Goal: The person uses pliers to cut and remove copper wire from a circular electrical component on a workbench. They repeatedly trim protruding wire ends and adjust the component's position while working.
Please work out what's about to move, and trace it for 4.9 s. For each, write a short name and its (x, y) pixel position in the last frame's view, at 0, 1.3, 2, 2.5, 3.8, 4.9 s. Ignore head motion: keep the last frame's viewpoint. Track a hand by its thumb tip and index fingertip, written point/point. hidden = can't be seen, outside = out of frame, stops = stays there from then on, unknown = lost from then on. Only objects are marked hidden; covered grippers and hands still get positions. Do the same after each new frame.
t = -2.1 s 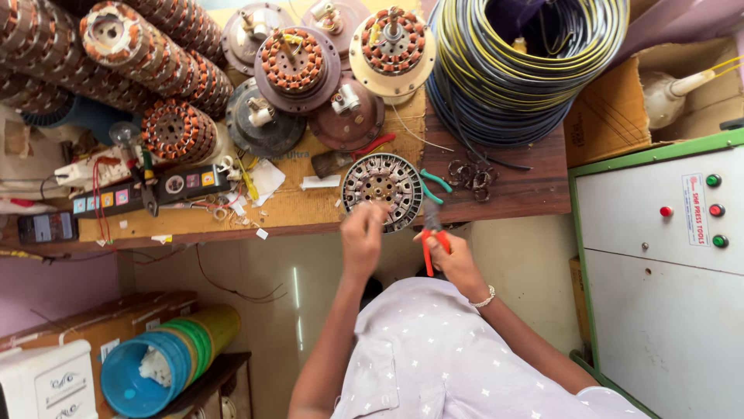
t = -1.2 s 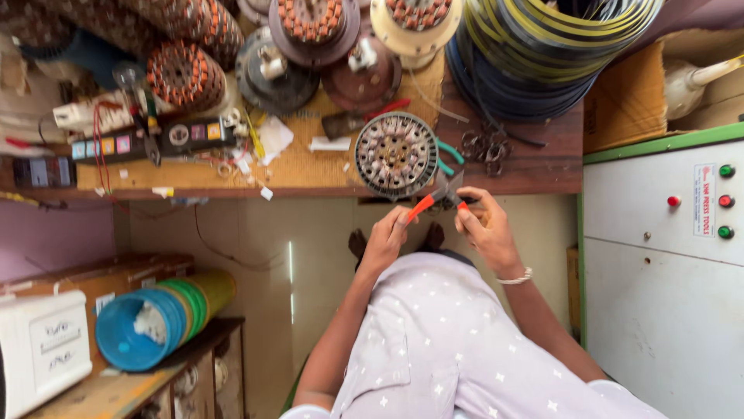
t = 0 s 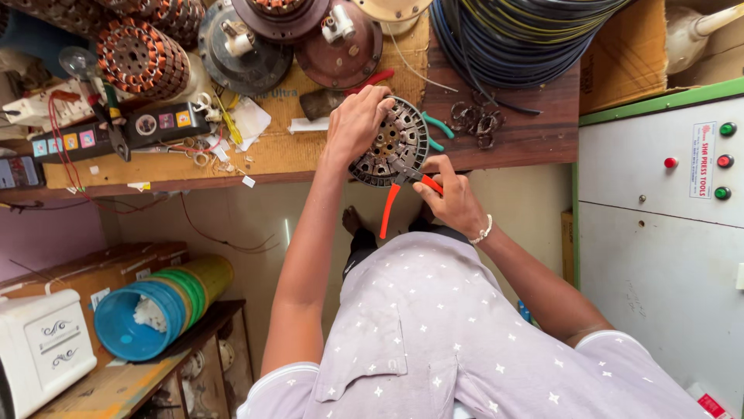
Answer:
round slotted metal stator: (386, 141) (375, 148) (375, 148) (385, 143) (394, 142) (368, 141)
left hand: (390, 101)/(387, 99) (416, 237)/(411, 245) (316, 160)/(339, 149) (369, 113)/(368, 98) (376, 106)/(378, 90) (424, 238)/(413, 243)
right hand: (421, 189)/(430, 170) (419, 193)/(403, 198) (402, 218)/(395, 220) (407, 207)/(390, 216) (429, 193)/(422, 170) (417, 192)/(396, 197)

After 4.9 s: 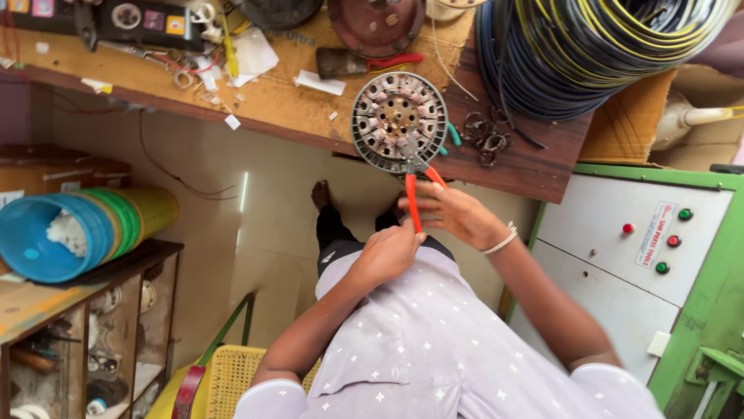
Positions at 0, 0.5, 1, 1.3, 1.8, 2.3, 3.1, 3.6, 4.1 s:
orange-handled cutting pliers: (416, 175) (412, 186) (419, 185) (416, 180) (408, 190) (408, 194) (460, 187) (445, 182) (436, 193)
round slotted metal stator: (399, 121) (403, 126) (407, 131) (407, 129) (412, 137) (407, 139) (411, 127) stops
left hand: (423, 235)/(409, 236) (395, 77)/(391, 76) (408, 79)/(408, 80) (410, 80)/(409, 83) (430, 90)/(426, 92) (426, 82)/(418, 89) (416, 157)/(420, 162) (424, 203)/(425, 210) (410, 202)/(408, 200)
right hand: (436, 188)/(407, 187) (412, 204)/(394, 206) (435, 197)/(434, 178) (433, 190)/(432, 173) (410, 213)/(384, 210) (394, 214)/(390, 212) (456, 187)/(434, 185) (471, 190)/(461, 177) (455, 211)/(451, 187)

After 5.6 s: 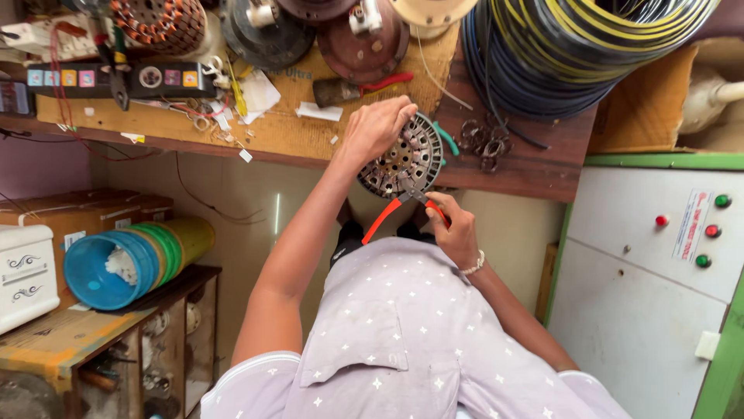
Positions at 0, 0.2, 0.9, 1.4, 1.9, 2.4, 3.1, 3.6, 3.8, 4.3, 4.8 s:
orange-handled cutting pliers: (412, 199) (409, 195) (409, 198) (405, 196) (412, 199) (428, 196) (472, 179) (459, 182) (450, 182) (410, 200) (409, 206)
left hand: (414, 106)/(403, 115) (411, 108)/(401, 113) (402, 248)/(403, 244) (415, 237)/(405, 249) (397, 94)/(395, 81) (383, 108)/(385, 97) (453, 198)/(461, 178) (431, 192)/(436, 171) (417, 206)/(419, 189) (387, 104)/(381, 100) (404, 108)/(392, 120)
right hand: (429, 209)/(431, 195) (426, 203)/(425, 186) (429, 207)/(421, 188) (412, 207)/(396, 218) (408, 221)/(409, 224) (423, 202)/(421, 197) (482, 186)/(460, 193) (470, 194)/(461, 190) (469, 201)/(465, 182) (432, 207)/(423, 192) (426, 209)/(429, 198)

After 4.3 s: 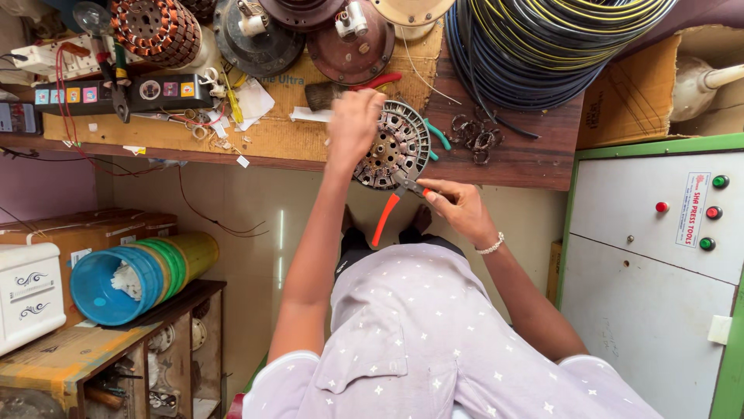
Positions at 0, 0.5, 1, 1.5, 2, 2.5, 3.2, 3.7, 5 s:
orange-handled cutting pliers: (406, 192) (405, 198) (394, 195) (406, 196) (410, 189) (420, 203) (407, 202) (409, 198) (406, 204)
round slotted metal stator: (387, 143) (392, 147) (378, 150) (376, 136) (376, 136) (395, 148) (396, 154) (395, 150) (406, 156)
left hand: (378, 96)/(372, 93) (395, 100)/(383, 113) (388, 99)/(378, 98) (404, 233)/(406, 243) (380, 174)/(381, 184) (384, 110)/(389, 101) (384, 111)/(389, 105) (412, 240)/(406, 253) (402, 119)/(408, 105)
right hand: (429, 197)/(419, 183) (422, 200)/(424, 188) (415, 195)/(409, 189) (421, 202)/(416, 188) (415, 204)/(398, 215) (430, 209)/(430, 192) (421, 211)/(421, 192) (428, 205)/(409, 205) (421, 205)/(419, 190)

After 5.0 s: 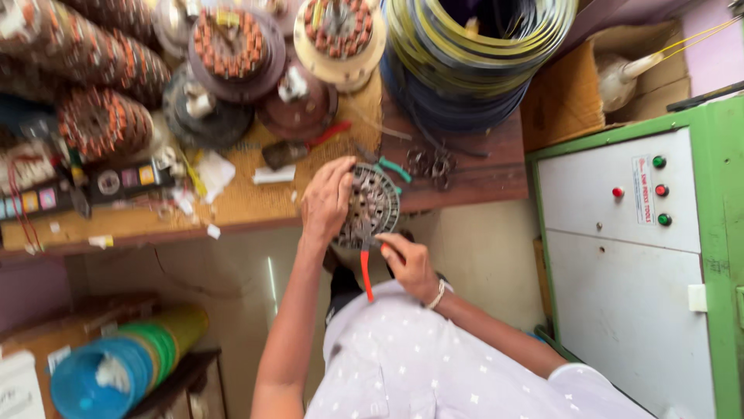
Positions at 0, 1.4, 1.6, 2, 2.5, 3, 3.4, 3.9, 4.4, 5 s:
orange-handled cutting pliers: (371, 249) (373, 256) (383, 255) (404, 239) (438, 234) (398, 229) (378, 232) (360, 233) (363, 228) (360, 236)
round slotted metal stator: (360, 205) (356, 206) (355, 205) (357, 203) (331, 195) (325, 200) (325, 200) (325, 200) (345, 190) (340, 197)
left hand: (348, 173)/(352, 158) (351, 176)/(357, 165) (351, 171)/(355, 158) (343, 169)/(332, 168) (310, 144)/(310, 157) (382, 253)/(388, 240) (352, 253)/(357, 243) (294, 176)/(297, 174) (345, 150)/(346, 146) (348, 156)/(345, 154)
right hand: (385, 247)/(381, 233) (364, 278)/(374, 284) (375, 268)/(384, 271) (402, 250)/(404, 246) (439, 240)/(433, 241) (411, 240)/(390, 236) (401, 240)/(393, 227) (385, 240)/(373, 226) (385, 235)/(383, 216) (377, 236)/(372, 220)

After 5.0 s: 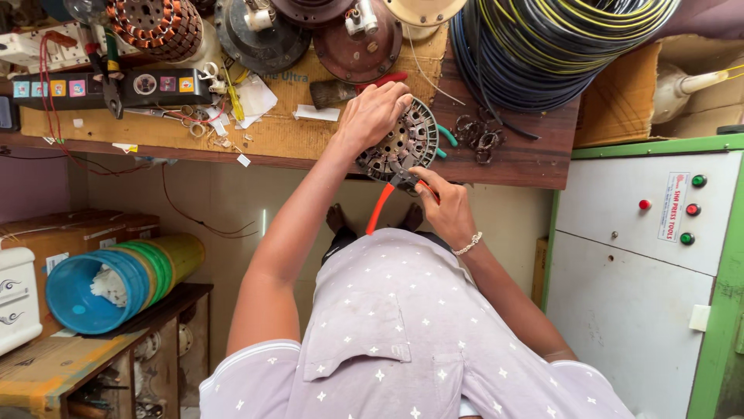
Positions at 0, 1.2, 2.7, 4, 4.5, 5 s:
orange-handled cutting pliers: (401, 184) (406, 188) (451, 176) (413, 184) (404, 188) (402, 181)
left hand: (409, 97)/(404, 96) (382, 129)/(380, 124) (425, 200)/(438, 193) (404, 100)/(392, 107) (414, 103)/(409, 104) (352, 162)/(352, 165)
right hand: (419, 187)/(417, 170) (412, 198)/(391, 215) (464, 182)/(443, 176) (437, 190)/(440, 167) (423, 189)/(420, 171) (435, 188)/(417, 175)

